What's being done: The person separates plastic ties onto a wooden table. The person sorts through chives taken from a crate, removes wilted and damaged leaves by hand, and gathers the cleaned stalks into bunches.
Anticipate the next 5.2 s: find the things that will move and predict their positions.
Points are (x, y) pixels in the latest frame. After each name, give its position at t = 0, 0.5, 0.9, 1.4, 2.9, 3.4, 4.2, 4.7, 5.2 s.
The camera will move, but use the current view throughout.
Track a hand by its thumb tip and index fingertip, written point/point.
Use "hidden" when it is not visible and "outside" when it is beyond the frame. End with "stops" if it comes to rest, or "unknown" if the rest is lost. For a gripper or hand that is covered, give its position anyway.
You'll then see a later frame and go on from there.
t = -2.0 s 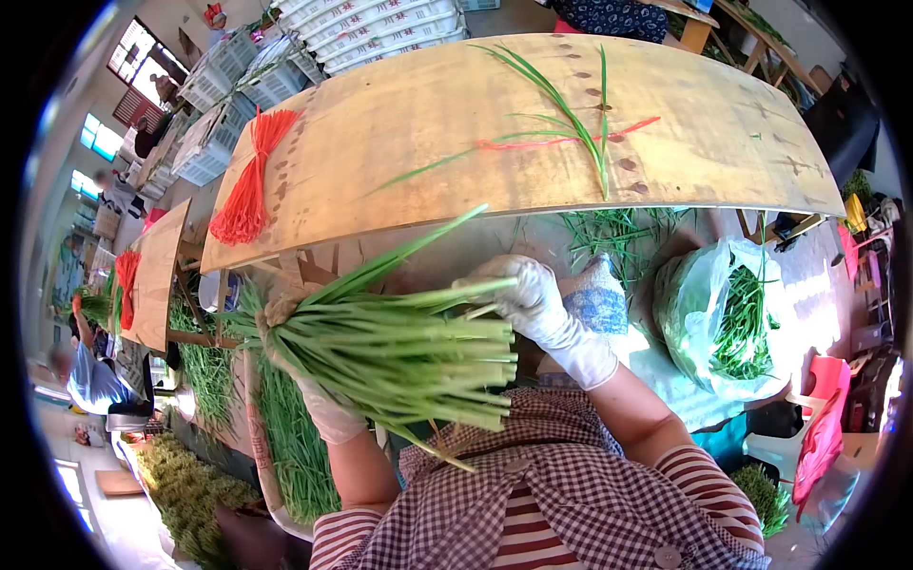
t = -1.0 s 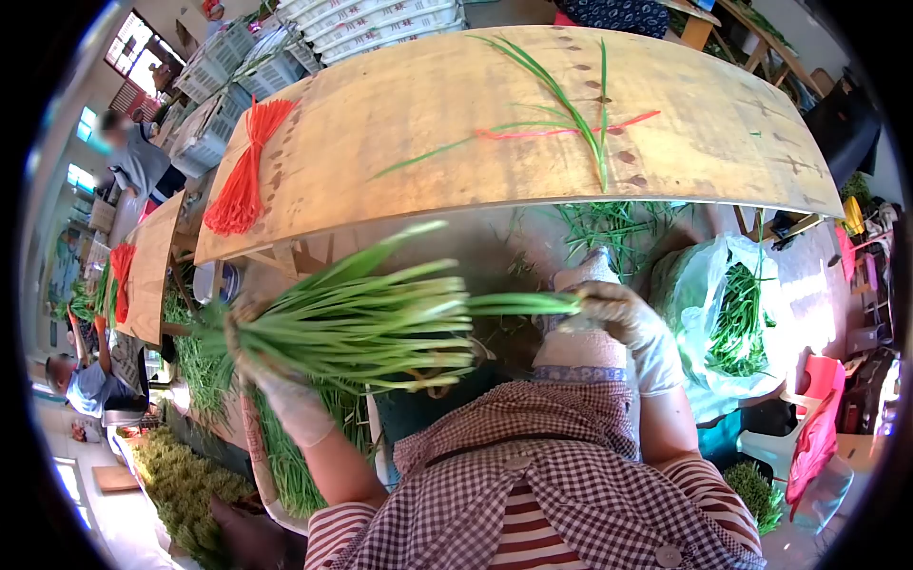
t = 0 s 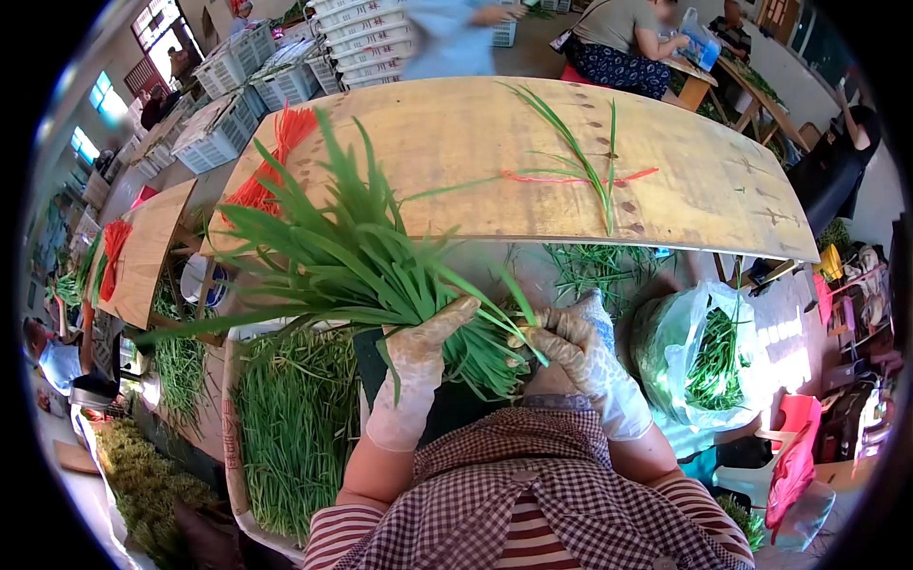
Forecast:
large bunch of green chives: (378, 282) (384, 263) (315, 297) (331, 292) (413, 301) (372, 292) (389, 296) (385, 303) (391, 296)
small bunch of chive stalks: (588, 164) (588, 164) (593, 160) (628, 127) (609, 164) stops
single chive stalk: (478, 299) (464, 258) (587, 152) hidden hidden hidden hidden hidden hidden
left hand: (447, 304)/(442, 283) (458, 293)/(436, 263) (381, 292)/(362, 279) (343, 266)/(347, 256) (310, 265)/(325, 269) (271, 277)/(282, 276) (274, 285)/(288, 290) (262, 289)/(274, 291) (277, 288)/(290, 292)
right hand: (532, 340)/(517, 334) (522, 302)/(522, 282) (608, 191)/(624, 195) (628, 186)/(636, 186) (523, 308)/(510, 294) (595, 294)/(592, 274) (549, 294)/(540, 278) (526, 308)/(516, 296) (496, 324)/(496, 293)

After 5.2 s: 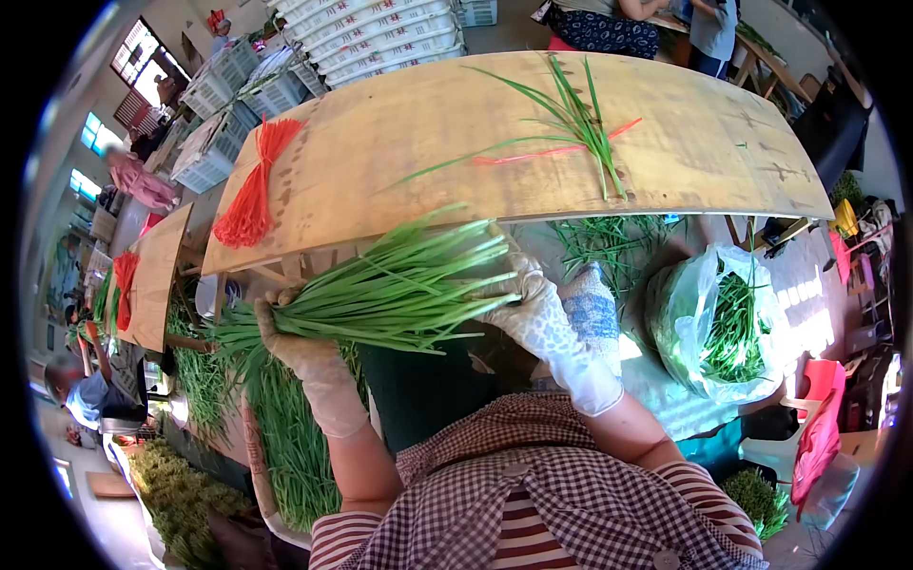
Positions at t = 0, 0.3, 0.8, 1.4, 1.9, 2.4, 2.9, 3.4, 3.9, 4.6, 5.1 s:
large bunch of green chives: (368, 296) (344, 292) (356, 266) (358, 239) (384, 250) (368, 220) (377, 242) (350, 213) (357, 206) (370, 214) (363, 213)
left hand: (258, 302)/(270, 304) (240, 307)/(250, 303) (234, 287)/(249, 267) (224, 261)/(242, 243) (249, 233)/(269, 221) (220, 231)/(240, 211) (227, 232)/(244, 211) (206, 243)/(215, 224) (234, 236)/(218, 227) (218, 226)/(235, 217) (219, 203)/(239, 196)
right hand: (470, 315)/(468, 283) (524, 285)/(526, 274) (448, 291)/(453, 268) (450, 290)/(446, 265) (499, 288)/(509, 292) (537, 286)/(534, 280) (481, 294)/(467, 276) (525, 281)/(521, 264) (440, 325)/(423, 318) (462, 317)/(457, 306) (492, 316)/(489, 311)

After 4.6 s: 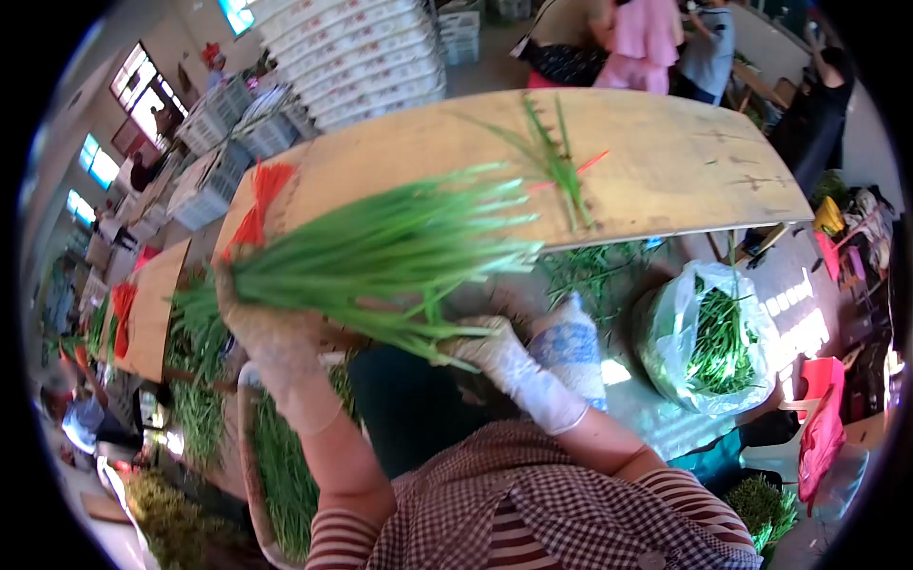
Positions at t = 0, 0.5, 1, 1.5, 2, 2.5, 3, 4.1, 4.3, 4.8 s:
large bunch of green chives: (357, 256) (349, 256) (353, 232) (326, 201) (336, 202) (335, 221) (359, 249) (343, 323) (339, 323) (353, 339)
left hand: (223, 264)/(239, 257) (226, 244)/(243, 239) (216, 219)/(233, 215) (194, 226)/(206, 210) (210, 239)/(220, 221) (209, 249)/(223, 227) (229, 252)/(235, 235) (215, 324)/(231, 334) (222, 331)/(238, 340) (250, 330)/(260, 339)
right hand: (441, 347)/(437, 337) (469, 345)/(467, 341) (495, 344)/(496, 340) (512, 323)/(509, 305) (413, 337)/(403, 315) (457, 332)/(455, 328) (429, 310)/(418, 290) (523, 315)/(518, 299) (492, 321)/(494, 305) (481, 351)/(473, 330)

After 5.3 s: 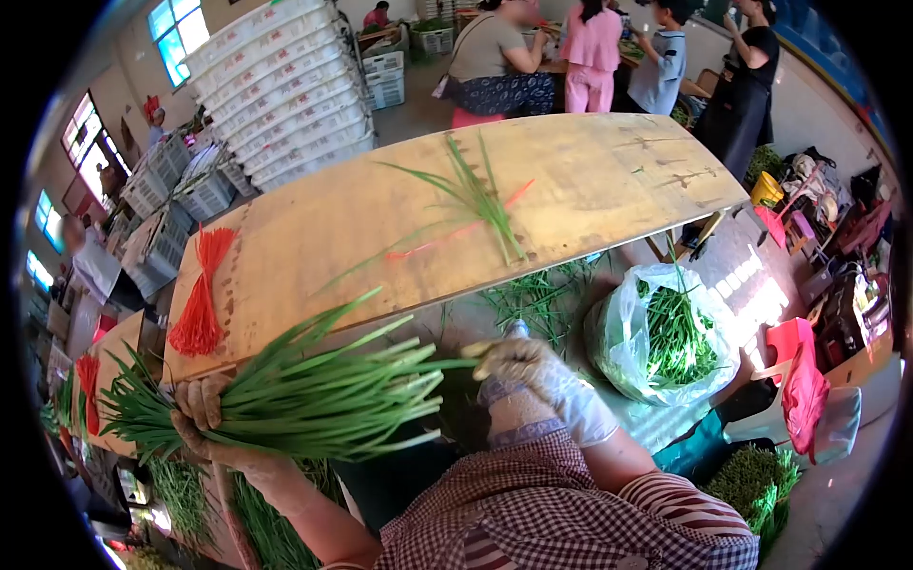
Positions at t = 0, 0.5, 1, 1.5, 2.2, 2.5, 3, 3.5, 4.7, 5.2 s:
large bunch of green chives: (285, 402) (296, 399) (283, 408) (289, 410) (291, 427) (293, 427) (283, 443) (288, 449) (279, 444) (278, 443)
left hand: (181, 410)/(195, 420) (185, 422)/(200, 426) (186, 435)/(197, 436) (200, 437)/(212, 435) (197, 464)/(211, 463) (210, 466)/(223, 460) (186, 480)/(196, 474) (205, 488)/(222, 486) (181, 455)/(197, 458) (188, 450)/(201, 453)
right hand: (492, 371)/(482, 370) (446, 376)/(435, 366) (479, 350)/(475, 350) (410, 419)/(415, 411) (431, 386)/(426, 370) (407, 384)/(403, 379) (484, 348)/(477, 340) (414, 404)/(401, 388) (393, 392)/(367, 372) (395, 398)/(383, 384)

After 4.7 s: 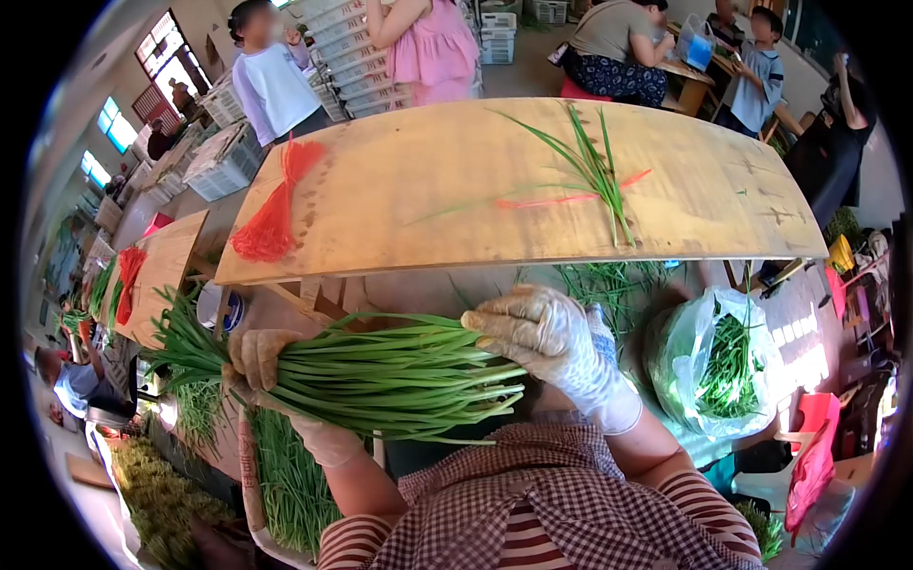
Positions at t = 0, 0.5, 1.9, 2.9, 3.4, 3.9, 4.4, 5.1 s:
large bunch of green chives: (345, 373) (345, 373) (335, 370) (333, 359) (335, 345) (320, 367) stops
left hand: (225, 366)/(242, 372) (234, 363)/(249, 367) (226, 390)/(239, 388) (222, 372)/(235, 376) (229, 358)/(246, 366) (215, 396)/(230, 398) (219, 386)/(234, 387) (225, 385)/(239, 388)
right hand: (494, 344)/(478, 316) (494, 351)/(486, 333) (487, 359)/(490, 337) (474, 347)/(474, 313) (467, 342)/(464, 321) (490, 337)/(482, 316) (459, 389)/(461, 373) (471, 379)/(465, 342)

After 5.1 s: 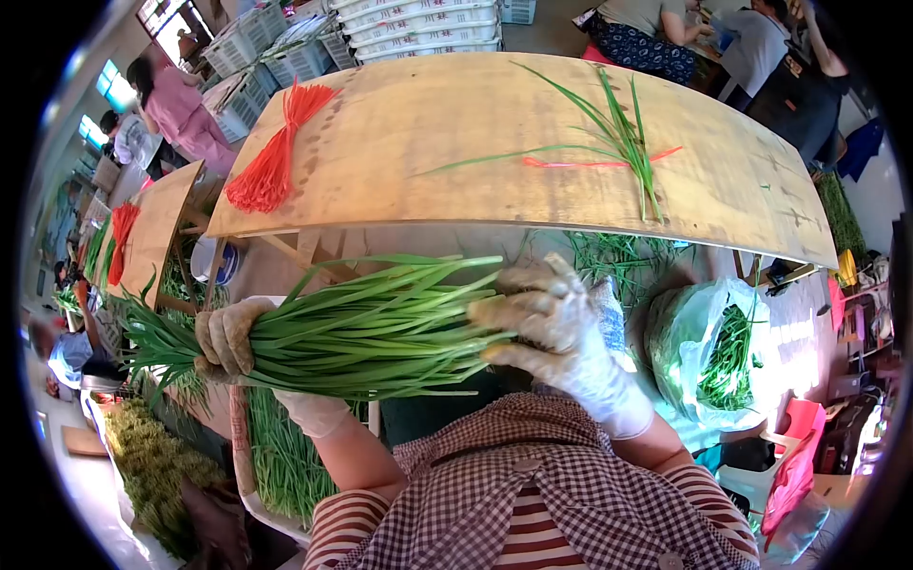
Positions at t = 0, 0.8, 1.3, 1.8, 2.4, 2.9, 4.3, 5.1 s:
large bunch of green chives: (325, 335) (334, 314) (349, 316) (324, 322) (342, 321) (339, 315) (361, 318) (329, 311)
left hand: (209, 360)/(226, 360) (217, 311)/(236, 325) (238, 302)/(255, 318) (195, 338)/(214, 351) (205, 338)/(224, 347) (209, 332)/(228, 343) (243, 301)/(262, 319) (186, 322)/(209, 337)
right hand: (492, 355)/(489, 313) (557, 304)/(553, 297) (482, 313)/(473, 287) (581, 289)/(579, 275) (484, 316)/(473, 307) (488, 325)/(485, 302) (503, 311)/(500, 296) (545, 298)/(540, 276)

